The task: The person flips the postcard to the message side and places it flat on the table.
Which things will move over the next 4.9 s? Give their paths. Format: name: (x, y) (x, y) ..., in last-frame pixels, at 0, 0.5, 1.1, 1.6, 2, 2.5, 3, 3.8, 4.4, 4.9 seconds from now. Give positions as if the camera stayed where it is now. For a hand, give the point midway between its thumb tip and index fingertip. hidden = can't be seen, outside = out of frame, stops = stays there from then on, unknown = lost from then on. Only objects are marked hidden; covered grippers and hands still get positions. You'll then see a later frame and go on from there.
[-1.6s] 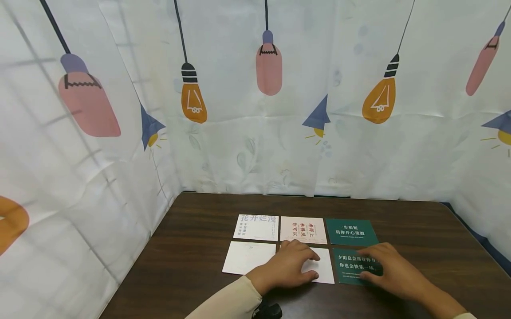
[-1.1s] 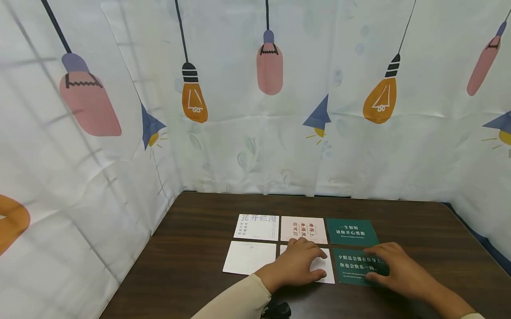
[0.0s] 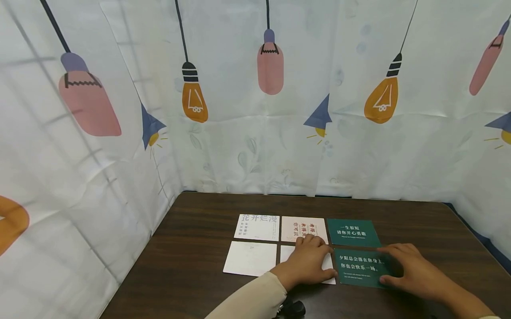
dark green postcard with two long lines of text and a white back: (364, 268) (364, 268) (364, 268) (364, 268) (364, 268) (365, 266) (366, 265) (369, 259) stops
left hand: (329, 267) (332, 264) (334, 264) (335, 265) (335, 264) (335, 263) (334, 256) (333, 259) stops
right hand: (373, 270) (377, 270) (379, 271) (379, 270) (380, 270) (382, 267) (389, 259) (394, 267) (391, 265) (394, 270)

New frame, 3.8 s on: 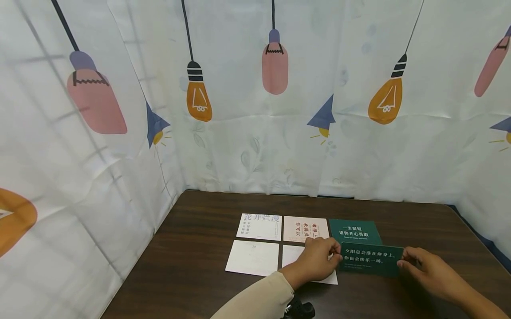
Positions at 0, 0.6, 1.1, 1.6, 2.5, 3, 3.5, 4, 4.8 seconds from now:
dark green postcard with two long lines of text and a white back: (371, 260) (376, 258) (374, 261) (374, 263) (370, 267) (369, 268) (368, 269) (367, 269) (361, 271)
left hand: (335, 259) (338, 258) (337, 262) (336, 263) (339, 271) (338, 274) (339, 274) (338, 273) (322, 263)
right hand: (396, 268) (394, 266) (396, 271) (395, 273) (390, 275) (389, 280) (389, 282) (388, 280) (373, 266)

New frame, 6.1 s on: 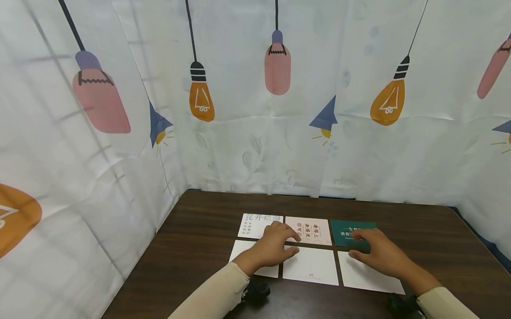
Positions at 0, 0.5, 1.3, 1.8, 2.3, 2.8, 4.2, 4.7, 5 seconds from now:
left hand: (292, 249) (279, 243) (255, 234) (247, 231) (241, 227) (236, 225) stops
right hand: (343, 247) (334, 243) (320, 237) (311, 234) (302, 229) (293, 228) (276, 227) stops

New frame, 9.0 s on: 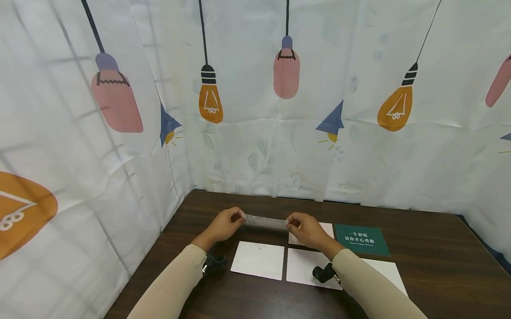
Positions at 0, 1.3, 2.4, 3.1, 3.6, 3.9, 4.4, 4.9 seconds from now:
white postcard with purple characters: (265, 222) (265, 225) (264, 226) (264, 227) (264, 228) (265, 228) (277, 227) (277, 227)
left hand: (236, 223) (236, 224) (237, 229) (237, 230) (237, 230) (237, 228) (240, 225) (250, 227)
right hand: (279, 228) (278, 231) (276, 236) (275, 237) (275, 237) (277, 235) (284, 235) (291, 233)

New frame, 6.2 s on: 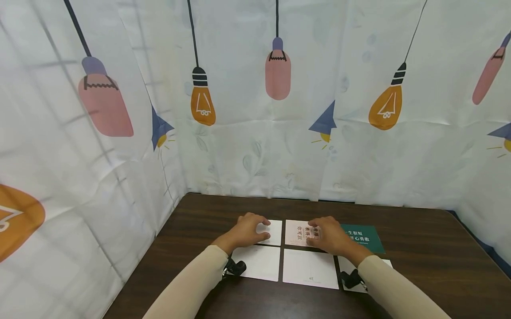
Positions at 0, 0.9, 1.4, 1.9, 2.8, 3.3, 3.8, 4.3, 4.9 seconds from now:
left hand: (262, 233) (270, 231) (274, 231) (278, 230) (281, 231) (281, 230) (282, 229) (281, 227) (279, 222)
right hand: (301, 236) (312, 234) (317, 234) (318, 235) (318, 236) (318, 234) (319, 233) (321, 231) (325, 226)

